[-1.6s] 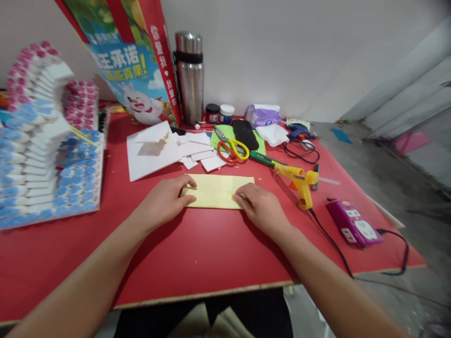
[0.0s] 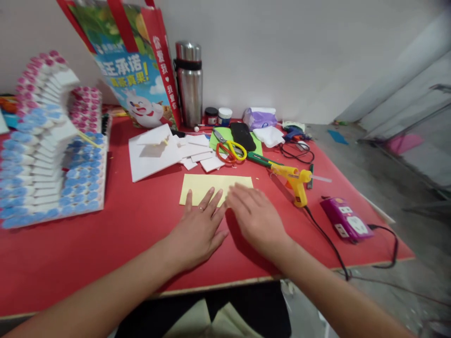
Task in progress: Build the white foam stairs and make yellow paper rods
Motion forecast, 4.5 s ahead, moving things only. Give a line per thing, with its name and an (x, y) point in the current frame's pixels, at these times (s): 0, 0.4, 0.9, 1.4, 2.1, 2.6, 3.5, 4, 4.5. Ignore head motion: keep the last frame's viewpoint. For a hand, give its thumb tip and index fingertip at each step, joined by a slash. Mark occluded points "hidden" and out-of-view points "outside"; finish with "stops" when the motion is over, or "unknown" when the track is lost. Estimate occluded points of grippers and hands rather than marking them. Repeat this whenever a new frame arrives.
yellow paper sheet: (217, 192) (218, 191) (216, 192) (217, 192) (213, 186) (211, 184) (214, 183) (216, 186) (215, 187)
left hand: (227, 229)/(229, 205) (225, 227)/(228, 203) (204, 229)/(199, 201) (204, 222)/(205, 192) (175, 210)/(179, 195) (216, 201)/(209, 204) (211, 196)/(208, 201) stops
right hand: (236, 207)/(227, 194) (216, 241)/(222, 208) (241, 235)/(249, 205) (236, 233)/(246, 203) (244, 222)/(244, 202) (231, 199)/(232, 201) (226, 197)/(227, 198) (222, 201)/(223, 201) (221, 199)/(223, 201)

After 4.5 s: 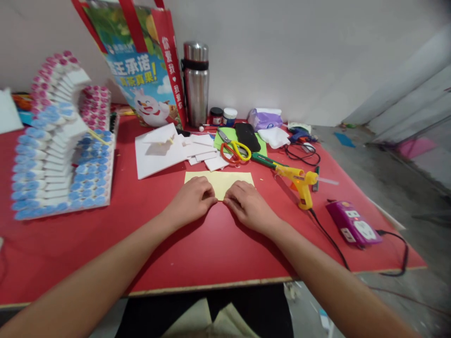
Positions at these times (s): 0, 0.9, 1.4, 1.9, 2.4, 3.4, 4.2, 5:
left hand: (217, 197)/(211, 201) (216, 201)/(212, 206) (212, 200)/(210, 206) (204, 199)/(201, 204) (200, 198)/(195, 203) (189, 201)/(184, 203) (186, 200)/(183, 201) (180, 200)/(177, 201)
right hand: (225, 199)/(227, 201) (223, 201)/(227, 205) (221, 202)/(224, 204) (220, 202)/(224, 205) (220, 202)/(224, 205) (209, 201)/(224, 204) stops

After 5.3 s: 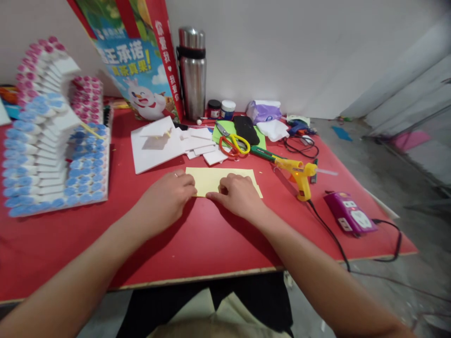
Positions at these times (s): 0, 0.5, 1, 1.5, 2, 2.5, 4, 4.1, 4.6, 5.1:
left hand: (186, 193)/(194, 200) (209, 218)/(205, 195) (208, 218)/(203, 195) (204, 218)/(199, 195) (197, 218)/(187, 193) (210, 195)/(209, 194) (219, 193)/(217, 198) (219, 193)/(216, 198) (216, 193)/(219, 199) (223, 195)/(224, 200)
right hand: (207, 192)/(224, 196) (206, 190)/(223, 196) (205, 191)/(223, 195) (206, 192)/(223, 196) (206, 193)/(222, 195) (207, 193)/(223, 196) (230, 194)/(231, 197) (230, 194)/(232, 196) (231, 194)/(233, 196) (237, 194)/(239, 198)

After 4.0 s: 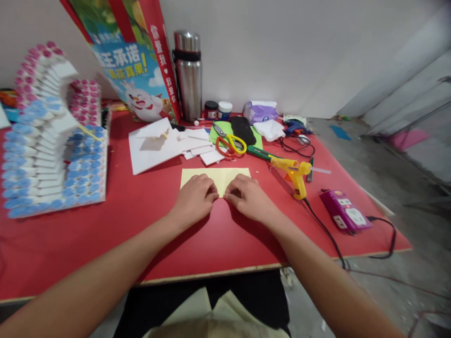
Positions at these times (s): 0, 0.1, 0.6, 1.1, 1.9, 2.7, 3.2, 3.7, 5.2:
left hand: (216, 192)/(214, 197) (215, 193)/(213, 197) (213, 192)/(216, 198) (220, 195)/(221, 199) (222, 193)/(226, 199) (219, 195)/(234, 200) (220, 200)/(239, 200) (220, 201)/(240, 197) (223, 202)/(244, 196)
right hand: (227, 194)/(227, 196) (227, 193)/(228, 196) (228, 193)/(230, 196) (234, 193)/(236, 197) (235, 193)/(236, 196) (244, 194)/(244, 197) (245, 193)/(248, 197) (249, 193)/(250, 197) (262, 215)/(244, 201)

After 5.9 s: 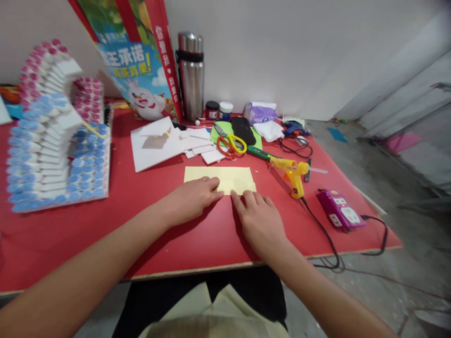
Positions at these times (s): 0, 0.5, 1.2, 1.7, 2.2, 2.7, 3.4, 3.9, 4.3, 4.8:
left hand: (213, 194)/(221, 197) (186, 192)/(202, 194) (187, 190)/(197, 194) (175, 192)/(191, 196) (157, 191)/(176, 194) (176, 180)/(172, 194) (207, 179)/(211, 183) (168, 143)/(194, 181) (211, 187)/(207, 189) (206, 191)/(204, 200)
right hand: (242, 207)/(233, 191) (237, 209)/(219, 192) (237, 208)/(217, 192) (236, 207)/(217, 192) (236, 207)/(217, 192) (235, 207)/(217, 192) (233, 208)/(217, 192) (233, 208)/(217, 192) (234, 206)/(217, 191) (241, 201)/(231, 191)

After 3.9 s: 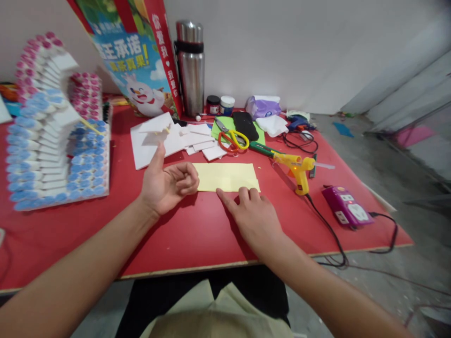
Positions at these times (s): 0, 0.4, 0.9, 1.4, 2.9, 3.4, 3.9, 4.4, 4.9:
left hand: (167, 139)/(195, 179) (213, 184)/(209, 186) (207, 188)/(206, 198) (208, 188)/(207, 197) (210, 183)/(209, 187) (200, 185)/(208, 189) (199, 187)/(207, 190) (206, 186)/(209, 191) (208, 185)/(208, 191)
right hand: (236, 205)/(219, 189) (237, 204)/(219, 189) (244, 198)/(234, 189) (232, 192)/(231, 193) (229, 186)/(227, 187) (231, 185)/(227, 187) (230, 186)/(225, 188) (226, 186)/(223, 190) (220, 187)/(223, 189)

